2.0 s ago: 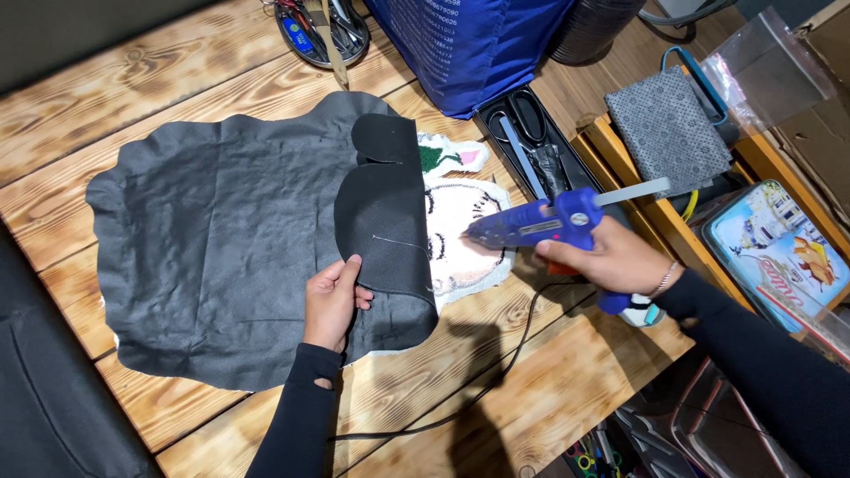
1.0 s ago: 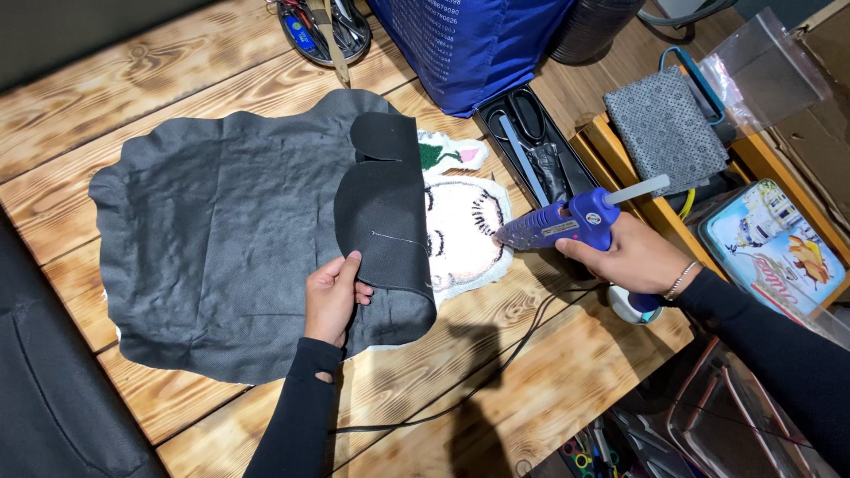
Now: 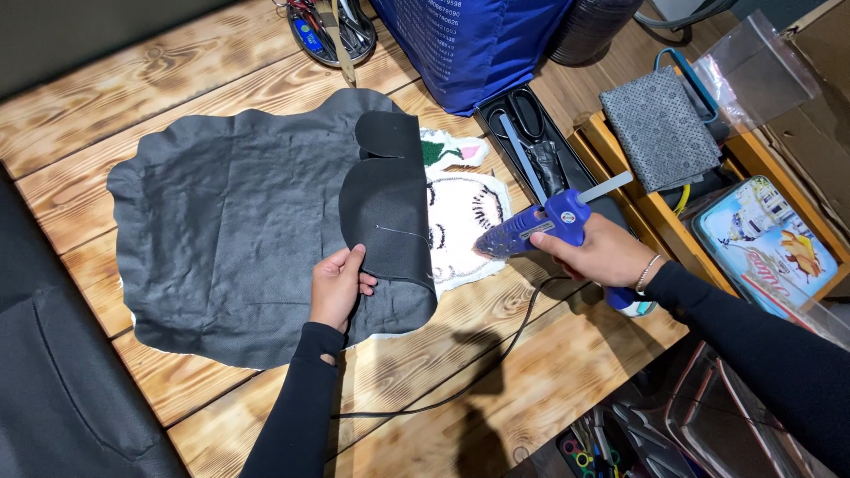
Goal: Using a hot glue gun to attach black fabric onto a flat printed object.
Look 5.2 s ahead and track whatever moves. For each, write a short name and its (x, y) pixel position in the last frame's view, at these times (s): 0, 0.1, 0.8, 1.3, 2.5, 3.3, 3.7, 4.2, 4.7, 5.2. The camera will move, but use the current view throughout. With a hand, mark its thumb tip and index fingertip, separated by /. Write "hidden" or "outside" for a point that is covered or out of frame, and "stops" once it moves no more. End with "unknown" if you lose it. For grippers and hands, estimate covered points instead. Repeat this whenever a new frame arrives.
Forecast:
blue hot glue gun: (550, 223) (556, 223) (523, 183) (518, 181) (546, 241) (531, 185) (548, 198) (558, 228) (576, 207) (552, 199)
right hand: (536, 240)/(550, 251) (544, 240)/(554, 248) (509, 206)/(509, 211) (505, 204)/(525, 227) (532, 263)/(534, 256) (520, 205)/(529, 213) (535, 221)/(550, 238) (546, 252)/(547, 247) (563, 233)/(560, 225) (543, 224)/(557, 232)

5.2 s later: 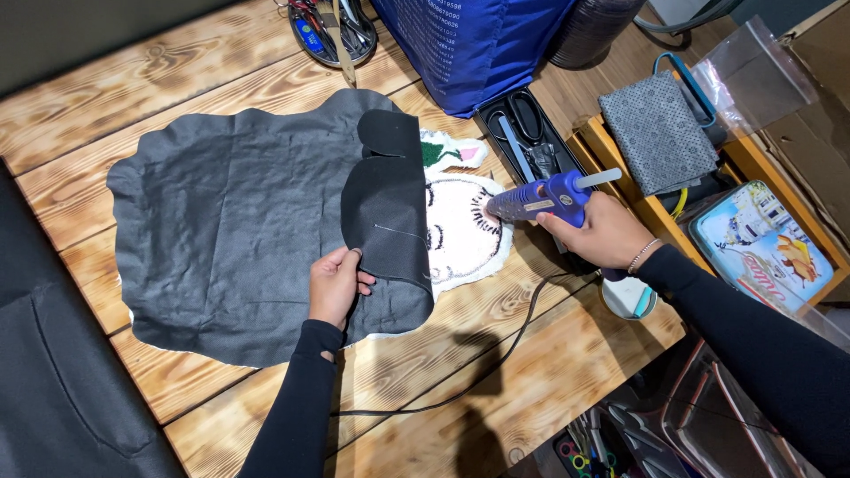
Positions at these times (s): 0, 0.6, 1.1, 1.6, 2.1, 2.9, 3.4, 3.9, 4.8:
blue hot glue gun: (552, 198) (561, 221) (572, 154) (498, 118) (497, 122) (502, 133) (493, 135) (484, 124) (495, 121)
left hand: (357, 250)/(368, 246) (357, 251)/(368, 245) (357, 250)/(371, 249) (354, 251)/(362, 262) (354, 253)/(364, 261) (354, 251)/(365, 255) (354, 251)/(363, 262) (354, 252)/(361, 265) (354, 253)/(358, 268)
right hand: (544, 222)/(557, 230) (552, 245)/(554, 227) (558, 169)/(545, 181) (483, 132)/(487, 153) (485, 138)/(498, 163) (489, 150)/(504, 174) (480, 152)/(495, 178) (472, 141)/(488, 167) (483, 143)/(501, 164)

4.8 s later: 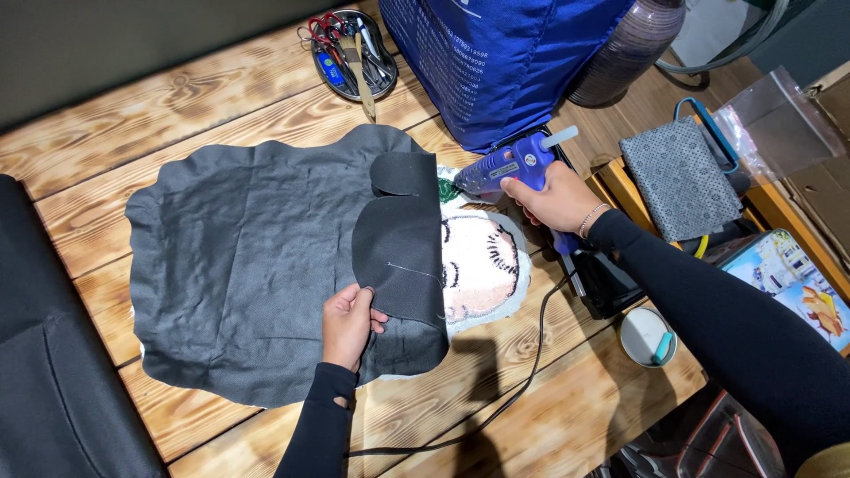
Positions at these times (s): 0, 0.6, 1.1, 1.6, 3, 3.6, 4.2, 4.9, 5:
blue hot glue gun: (517, 165) (542, 162) (527, 165) (534, 161) (555, 163) stops
right hand: (505, 185)/(521, 206) (531, 180)/(530, 186) (516, 185)/(524, 205) (522, 179)/(533, 196) (543, 180)/(551, 200) (540, 176)/(548, 193) (548, 180)/(560, 203) (544, 177)/(558, 196) (543, 177)/(555, 193)

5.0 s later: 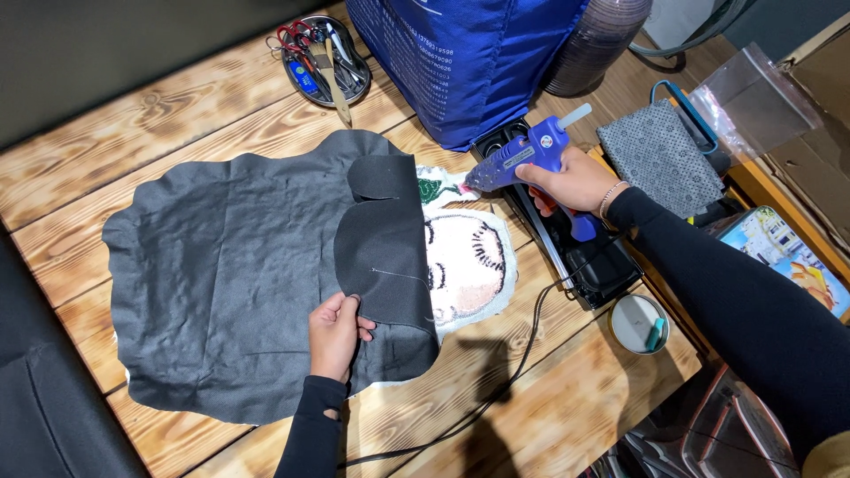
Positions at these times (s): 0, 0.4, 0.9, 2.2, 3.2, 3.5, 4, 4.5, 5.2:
blue hot glue gun: (530, 154) (531, 153) (535, 154) (532, 161) (525, 156) (522, 156) (518, 156) (516, 154) (502, 163)
right hand: (518, 172)/(532, 188) (522, 172)/(535, 187) (525, 172)/(540, 191) (523, 180)/(543, 200) (516, 173)/(535, 194) (511, 176)/(532, 197) (508, 174)/(527, 194) (505, 172)/(524, 187) (494, 180)/(506, 196)

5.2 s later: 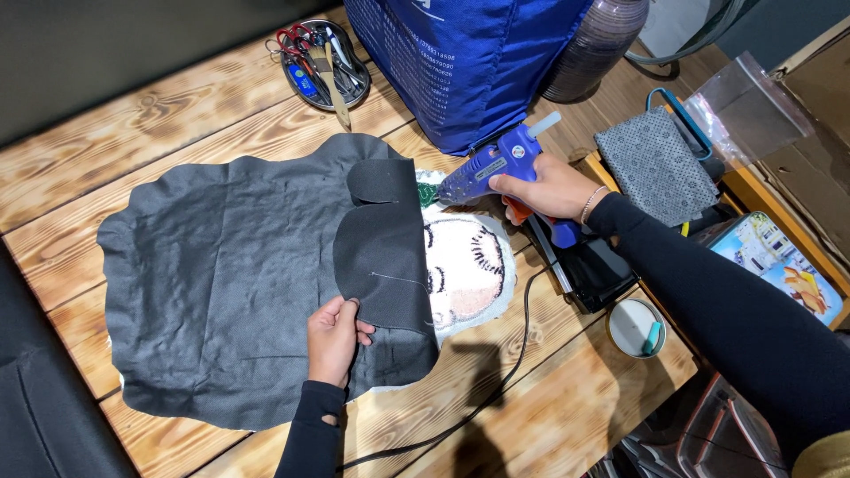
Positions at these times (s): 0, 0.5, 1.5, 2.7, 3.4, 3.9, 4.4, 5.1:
blue hot glue gun: (502, 163) (488, 169) (505, 150) (505, 154) (509, 148) (576, 227) (654, 337) (636, 328)
black fabric sheet: (267, 288) (269, 287) (269, 287) (271, 288) (271, 289) (273, 289) (295, 296) (311, 289)
left hand: (354, 299)/(363, 311) (355, 299)/(361, 315) (355, 299)/(363, 313) (356, 299)/(367, 309) (357, 299)/(369, 307) (366, 300)/(371, 317) (481, 285)/(475, 282) (505, 312)/(501, 264)
right hand: (493, 181)/(505, 197) (479, 188)/(498, 208) (496, 170)/(500, 172) (494, 172)/(507, 188) (497, 168)/(508, 169) (597, 234)/(552, 244) (676, 358)/(623, 339) (645, 366)/(605, 336)

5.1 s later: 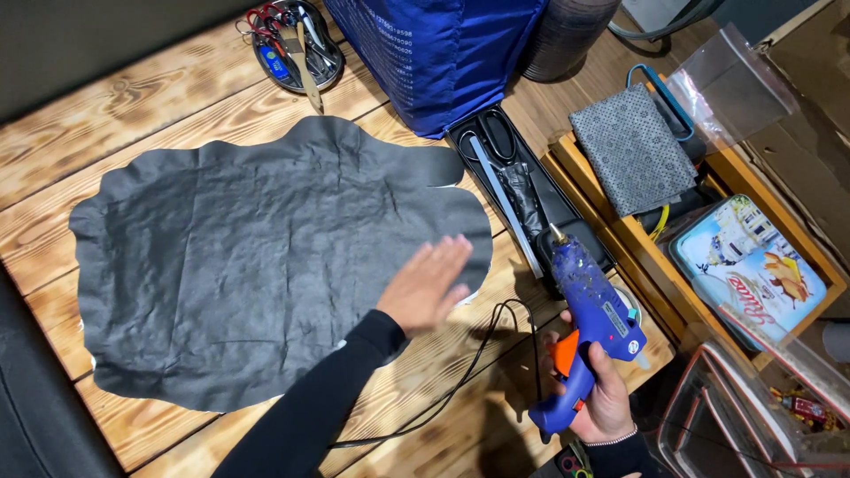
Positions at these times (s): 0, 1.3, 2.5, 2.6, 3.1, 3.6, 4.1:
blue hot glue gun: (594, 308) (617, 319) (607, 386) (606, 379) (608, 377) (596, 367) (596, 367)
black fabric sheet: (272, 267) (278, 248) stops
left hand: (466, 292)/(464, 244) (472, 282)/(459, 241) (479, 346)/(482, 338) (476, 348)/(480, 340) (459, 363)/(462, 336) (403, 295)/(400, 274) (391, 269)/(395, 228)
right hand: (598, 345)/(564, 317) (615, 367)/(584, 349) (583, 407)/(571, 403) (578, 395)/(567, 395) (589, 380)/(535, 408) (551, 387)/(544, 424) (442, 303)/(444, 290)

